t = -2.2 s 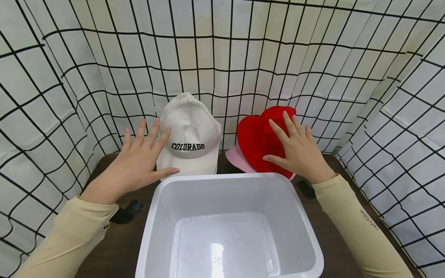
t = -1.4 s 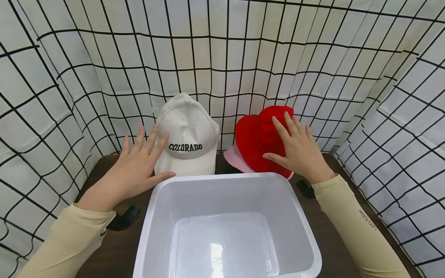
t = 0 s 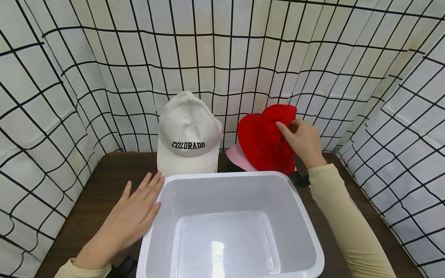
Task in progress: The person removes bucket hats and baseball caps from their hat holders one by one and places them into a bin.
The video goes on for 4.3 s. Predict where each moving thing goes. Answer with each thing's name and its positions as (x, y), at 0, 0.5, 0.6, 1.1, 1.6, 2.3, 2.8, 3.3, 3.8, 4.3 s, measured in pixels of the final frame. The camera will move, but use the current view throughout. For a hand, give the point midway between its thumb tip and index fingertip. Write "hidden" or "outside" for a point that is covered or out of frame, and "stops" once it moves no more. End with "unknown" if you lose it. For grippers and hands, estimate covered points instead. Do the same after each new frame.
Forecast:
red bucket hat: (267, 140) (267, 140) (267, 140) (270, 137) (281, 136) (280, 139) (284, 137) (287, 138) (274, 139) (254, 148)
right hand: (274, 126) (275, 126) (275, 126) (282, 116) (295, 112) (284, 114) (292, 110) (288, 114) (271, 129) (239, 180)

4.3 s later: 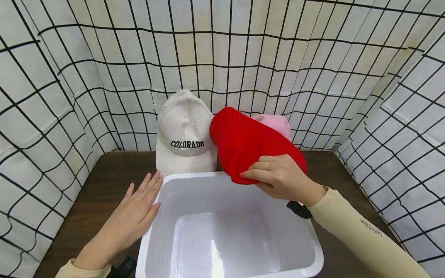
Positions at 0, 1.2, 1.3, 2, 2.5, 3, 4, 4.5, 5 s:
red bucket hat: (253, 147) (220, 232) (220, 235) (227, 239) stops
pink bucket hat: (274, 126) (274, 126) (274, 126) (274, 126) (274, 126) (274, 126) (274, 126) (274, 126) (263, 145)
right hand: (238, 179) (230, 265) (230, 264) (228, 243) (236, 196) (256, 158) (273, 114) (265, 118) (265, 119)

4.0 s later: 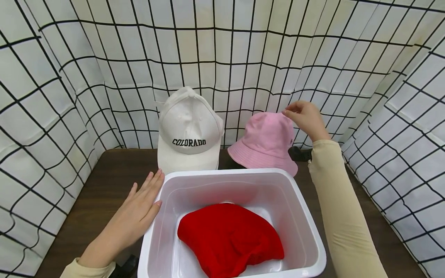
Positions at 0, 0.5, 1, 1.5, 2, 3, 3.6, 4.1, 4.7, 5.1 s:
pink bucket hat: (265, 143) (265, 143) (265, 144) (266, 143) (265, 141) (268, 131) (271, 137) (272, 139) (272, 131) (271, 126)
right hand: (276, 112) (268, 116) (267, 117) (267, 116) (268, 115) (283, 101) (274, 108) (268, 113) (275, 104) (281, 98)

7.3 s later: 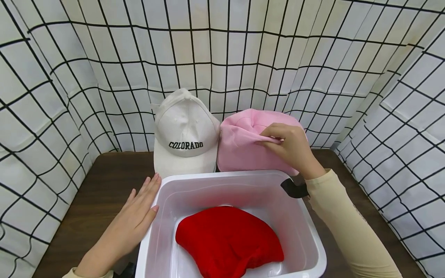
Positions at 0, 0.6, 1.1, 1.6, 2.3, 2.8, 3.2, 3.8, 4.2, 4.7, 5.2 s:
pink bucket hat: (254, 141) (262, 144) (265, 150) (266, 161) (263, 172) (257, 180) (243, 197) (226, 218) (225, 221) (226, 224) (224, 226)
right hand: (250, 142) (247, 173) (245, 188) (244, 201) (248, 217) (244, 230) (240, 250) (227, 268) (231, 271) (230, 271) (211, 227)

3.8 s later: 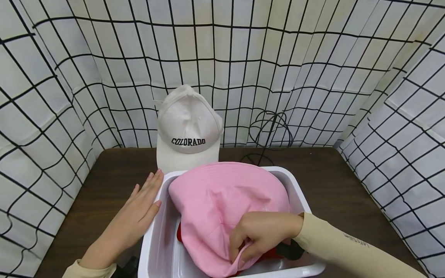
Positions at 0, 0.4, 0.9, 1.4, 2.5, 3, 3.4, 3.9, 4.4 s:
pink bucket hat: (228, 214) (227, 217) (228, 220) (226, 222) (225, 234) stops
right hand: (229, 263) (232, 266) (232, 266) (213, 222) (204, 229) (239, 227) (241, 240) (231, 230) (218, 202)

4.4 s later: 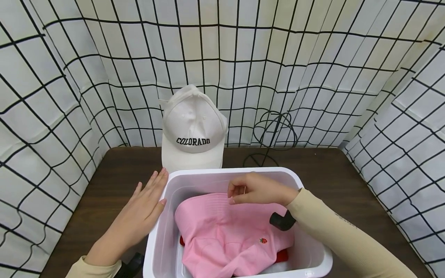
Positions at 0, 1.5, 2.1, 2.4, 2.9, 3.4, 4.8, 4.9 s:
white Colorado baseball cap: (194, 129) (194, 129) (194, 129) (194, 129) (193, 130) (192, 130) (193, 121) (194, 118)
right hand: (222, 201) (216, 132) (213, 120) (210, 118) (208, 118) (208, 120) (213, 107) (216, 104)

